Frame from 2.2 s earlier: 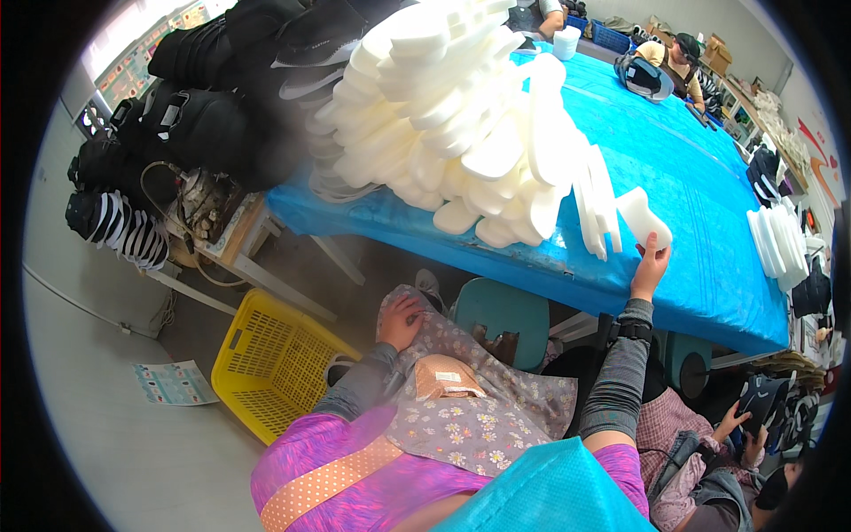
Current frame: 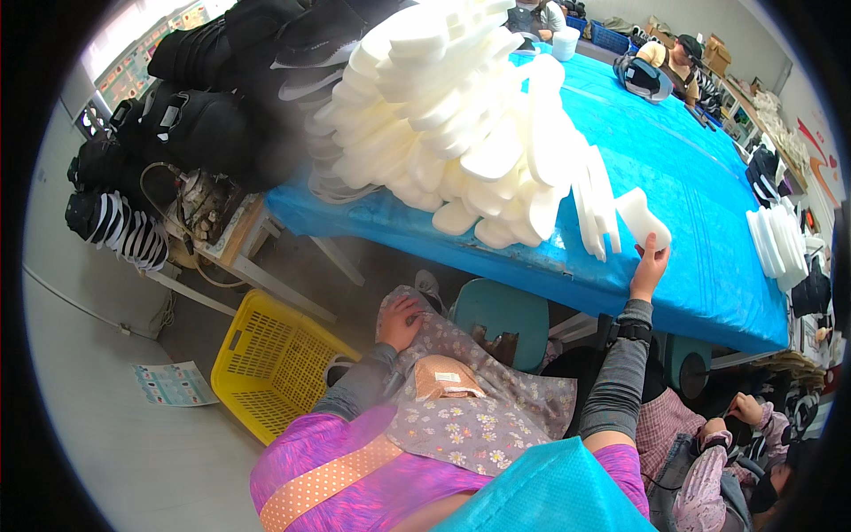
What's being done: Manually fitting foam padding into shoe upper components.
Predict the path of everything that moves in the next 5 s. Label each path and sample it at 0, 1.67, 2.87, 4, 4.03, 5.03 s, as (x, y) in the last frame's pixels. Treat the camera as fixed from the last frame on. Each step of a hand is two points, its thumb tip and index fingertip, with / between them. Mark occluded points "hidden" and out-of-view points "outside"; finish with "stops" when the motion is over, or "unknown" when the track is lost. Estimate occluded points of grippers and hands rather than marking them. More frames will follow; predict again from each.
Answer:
folded white foam padding piece: (642, 218) hidden (654, 230) (584, 325) (581, 325) (569, 332)
left hand: (420, 318)/(420, 312) (421, 318)/(421, 312) (421, 322)/(421, 309) (426, 345)/(420, 321) stops

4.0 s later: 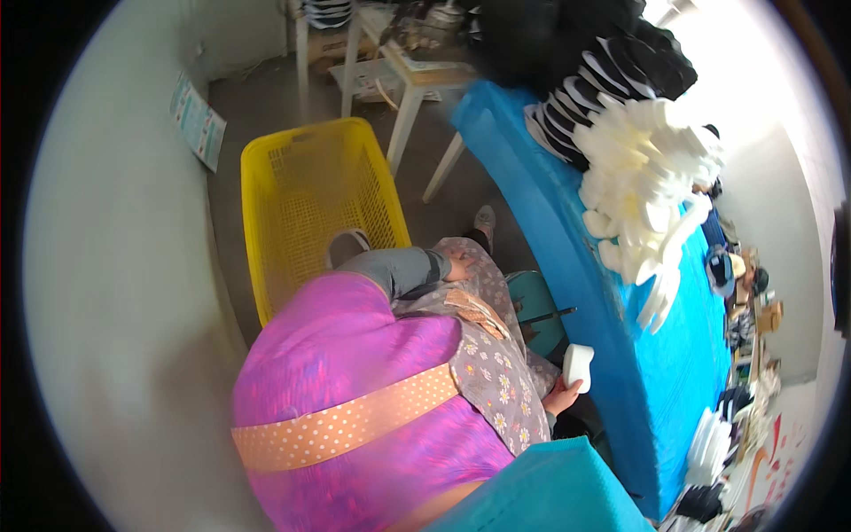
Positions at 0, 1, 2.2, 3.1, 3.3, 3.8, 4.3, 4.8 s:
folded white foam padding piece: (577, 366) (568, 363) (568, 358) (562, 355) stops
right hand: (585, 379)/(581, 371) (575, 376)/(574, 373) (575, 371)/(574, 369) (568, 370)/(566, 368) stops

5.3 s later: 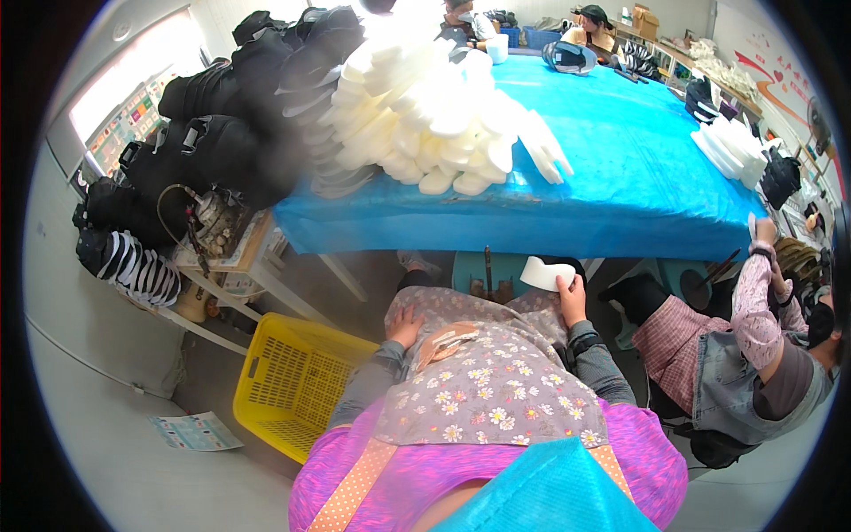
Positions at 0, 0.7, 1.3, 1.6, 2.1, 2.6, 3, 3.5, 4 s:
folded white foam padding piece: (547, 274) (573, 266) (603, 166) (586, 123) (556, 108) (557, 117) (559, 110) (555, 116) (592, 91)
black shoe upper with grey lining: hidden (521, 89) (521, 89) (521, 89) (521, 89) (521, 89) (521, 89) (526, 89) (538, 62)
left hand: (423, 319)/(413, 304) (425, 322)/(414, 306) (427, 300)/(420, 296) (423, 296)/(419, 295) (423, 287)/(420, 286) (429, 283)/(427, 284) (417, 282)/(416, 284) (422, 288)/(420, 289) (422, 289)/(419, 288)
right hand: (559, 276)/(562, 273) (592, 263)/(590, 253) (620, 154)/(619, 146) (596, 101)/(592, 99) (546, 87)/(555, 86) (553, 94)/(560, 96) (547, 89)/(545, 86) (541, 91)/(553, 90) (581, 51)/(587, 54)

